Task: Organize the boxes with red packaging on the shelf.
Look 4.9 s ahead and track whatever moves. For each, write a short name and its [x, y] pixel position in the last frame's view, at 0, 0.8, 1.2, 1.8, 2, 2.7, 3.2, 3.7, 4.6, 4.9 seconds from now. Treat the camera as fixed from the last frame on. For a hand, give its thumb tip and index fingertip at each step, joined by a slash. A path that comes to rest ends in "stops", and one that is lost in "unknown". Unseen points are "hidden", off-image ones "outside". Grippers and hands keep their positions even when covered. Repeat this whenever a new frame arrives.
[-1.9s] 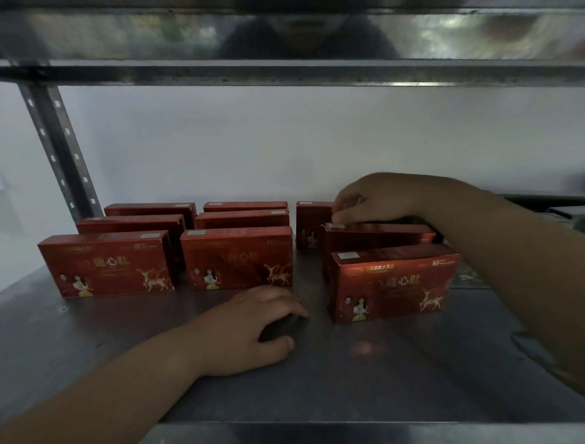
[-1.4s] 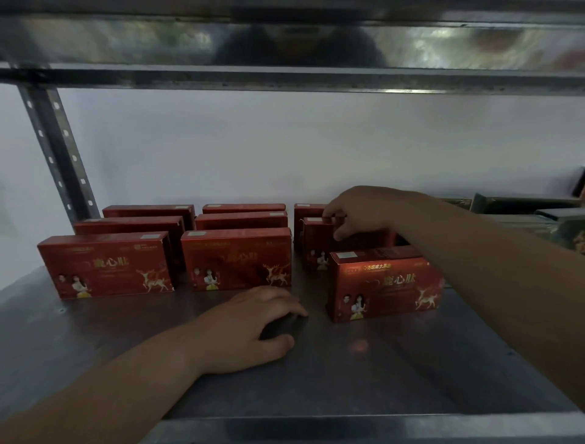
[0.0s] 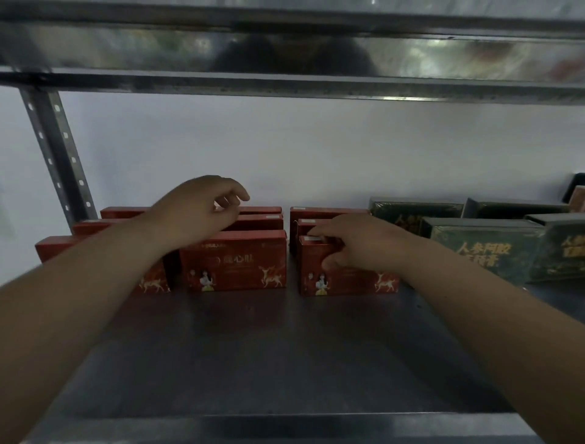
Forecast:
red box with gold deer: [315, 229] [342, 226] stops
red box with gold deer: [251, 222] [243, 224] [242, 224] [234, 224] stops
left hand: [237, 208]/[250, 201] [239, 221]/[249, 216] [237, 222]/[248, 217] [240, 203]/[248, 196] [241, 209]/[251, 204] [237, 207]/[251, 207] [239, 206]/[250, 207] [245, 191]/[254, 191] [249, 246]/[250, 232] [245, 247]/[247, 232]
right hand: [322, 264]/[307, 227] [340, 230]/[328, 220] [338, 228]/[326, 217] [335, 208]/[323, 196] [342, 213]/[327, 202] [343, 213]/[326, 208] [347, 210]/[327, 207] [335, 204]/[321, 198] [320, 268]/[312, 226] [324, 268]/[316, 229]

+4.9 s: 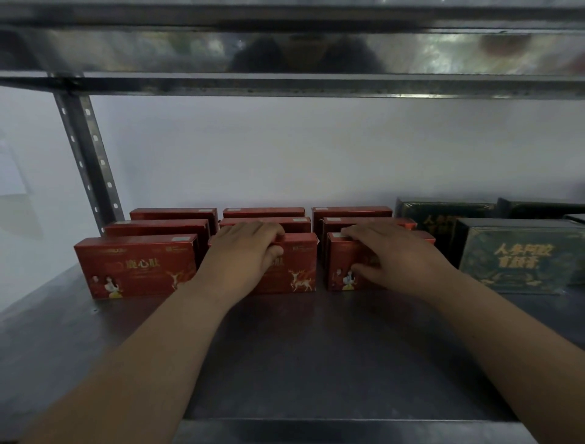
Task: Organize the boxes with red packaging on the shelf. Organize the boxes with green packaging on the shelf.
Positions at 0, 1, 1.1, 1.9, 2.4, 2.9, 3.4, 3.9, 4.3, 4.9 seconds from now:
red box with gold deer: [377, 263] [566, 248] stops
green box with gold lettering: [443, 217] [443, 217] [443, 217] [473, 211] [485, 208] [529, 207] outside stops
green box with gold lettering: [544, 209] [544, 209] [544, 209] [523, 213] [528, 214] [525, 212] stops
left hand: [277, 249]/[277, 234] [344, 228]/[348, 212] [379, 216]/[383, 201] [452, 210]/[454, 197] [453, 207]/[454, 198] [461, 206]/[460, 196] [480, 195]/[471, 180] [555, 258]/[532, 213] [533, 248]/[517, 206] [522, 253]/[501, 204]
right hand: [356, 270]/[347, 230] [438, 238]/[423, 216] [472, 221]/[456, 202] [554, 211]/[529, 197] [560, 208]/[536, 201] [563, 207]/[538, 199] [559, 196]/[540, 188] outside/[579, 214] outside/[573, 204] outside/[583, 204]

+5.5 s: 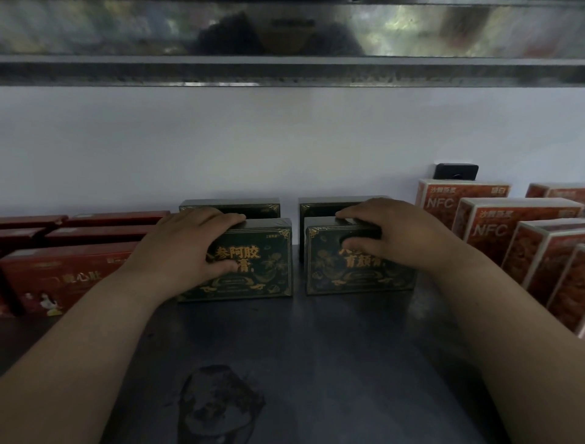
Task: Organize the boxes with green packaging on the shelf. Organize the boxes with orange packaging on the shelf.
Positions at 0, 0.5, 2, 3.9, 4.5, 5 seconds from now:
orange NFC juice box: [457, 195] [457, 195] [457, 195] outside outside outside
orange NFC juice box: [558, 190] [558, 190] [558, 190] outside outside outside
left hand: [238, 266]/[242, 214] [236, 267]/[239, 216] [353, 218]/[346, 193] [476, 196]/[471, 191] [470, 197]/[467, 192] [484, 191]/[470, 174]
right hand: [345, 241]/[337, 214] [345, 240]/[337, 212] [417, 226]/[400, 204] [577, 193]/[553, 184] [568, 195]/[542, 184] [584, 199]/[558, 191]

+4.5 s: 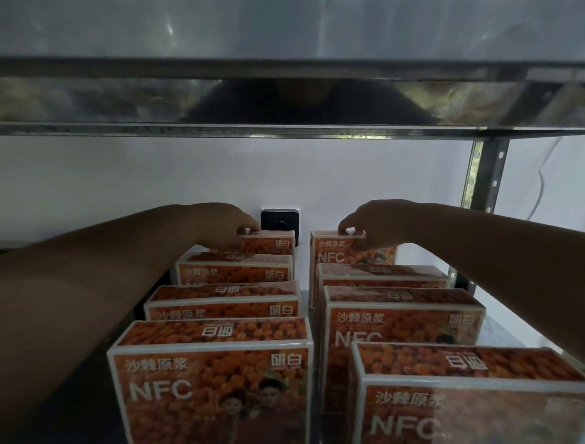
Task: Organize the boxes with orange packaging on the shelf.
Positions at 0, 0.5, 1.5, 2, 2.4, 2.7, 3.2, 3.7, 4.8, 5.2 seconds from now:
orange NFC juice box: [254, 243] [269, 257] stops
orange NFC juice box: [235, 269] [235, 269] [236, 268] [241, 269] [241, 273] [239, 278] [238, 337] stops
orange NFC juice box: [224, 303] [224, 303] [224, 303] [224, 303] [224, 303] [224, 303] [224, 303] [225, 303] [235, 290] [234, 289]
orange NFC juice box: [382, 276] [382, 276] [380, 273] [371, 265] [367, 266] [367, 266] [356, 258] stops
orange NFC juice box: [402, 320] [402, 320] [402, 320] [402, 320] [402, 320] [402, 320] [402, 320] [403, 314] [388, 297] [389, 300]
left hand: [247, 247]/[257, 241] [249, 241]/[257, 222] [247, 273]/[261, 257] [254, 266]/[267, 248] [256, 266]/[269, 248] [255, 267]/[268, 247] [263, 253]/[272, 246] [235, 311]/[255, 292] [247, 295]/[264, 272] [247, 294]/[267, 268]
right hand: [352, 248]/[340, 235] [347, 254]/[337, 243] [370, 281]/[345, 264] [363, 269]/[344, 248] [360, 268]/[340, 246] [359, 270]/[339, 247] [351, 264]/[341, 255] [371, 308]/[352, 286] [365, 296]/[348, 272] [360, 294]/[345, 267]

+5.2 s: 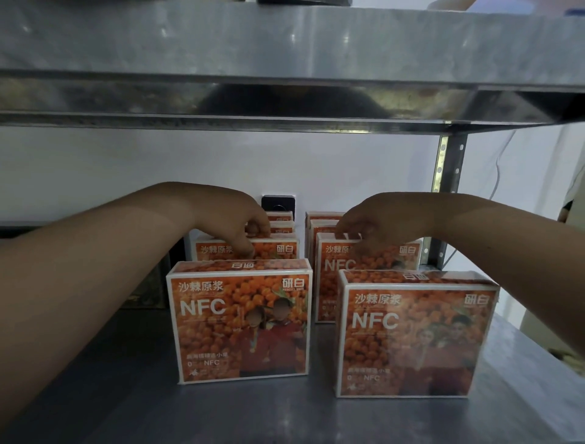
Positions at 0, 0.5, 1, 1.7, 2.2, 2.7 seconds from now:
orange NFC juice box: [241, 323] [241, 322] [242, 315] [243, 307] [242, 301] [241, 300]
orange NFC juice box: [414, 337] [412, 338] [404, 331] [378, 305] [376, 300] [377, 300]
left hand: [257, 253]/[272, 235] [300, 261]/[306, 234] [261, 331]/[278, 266] [271, 338]/[282, 250] [216, 349]/[204, 309] [205, 343]/[202, 316]
right hand: [346, 250]/[335, 233] [340, 258]/[326, 246] [393, 334]/[383, 267] [367, 334]/[364, 246] [424, 331]/[426, 303] [426, 328]/[418, 313]

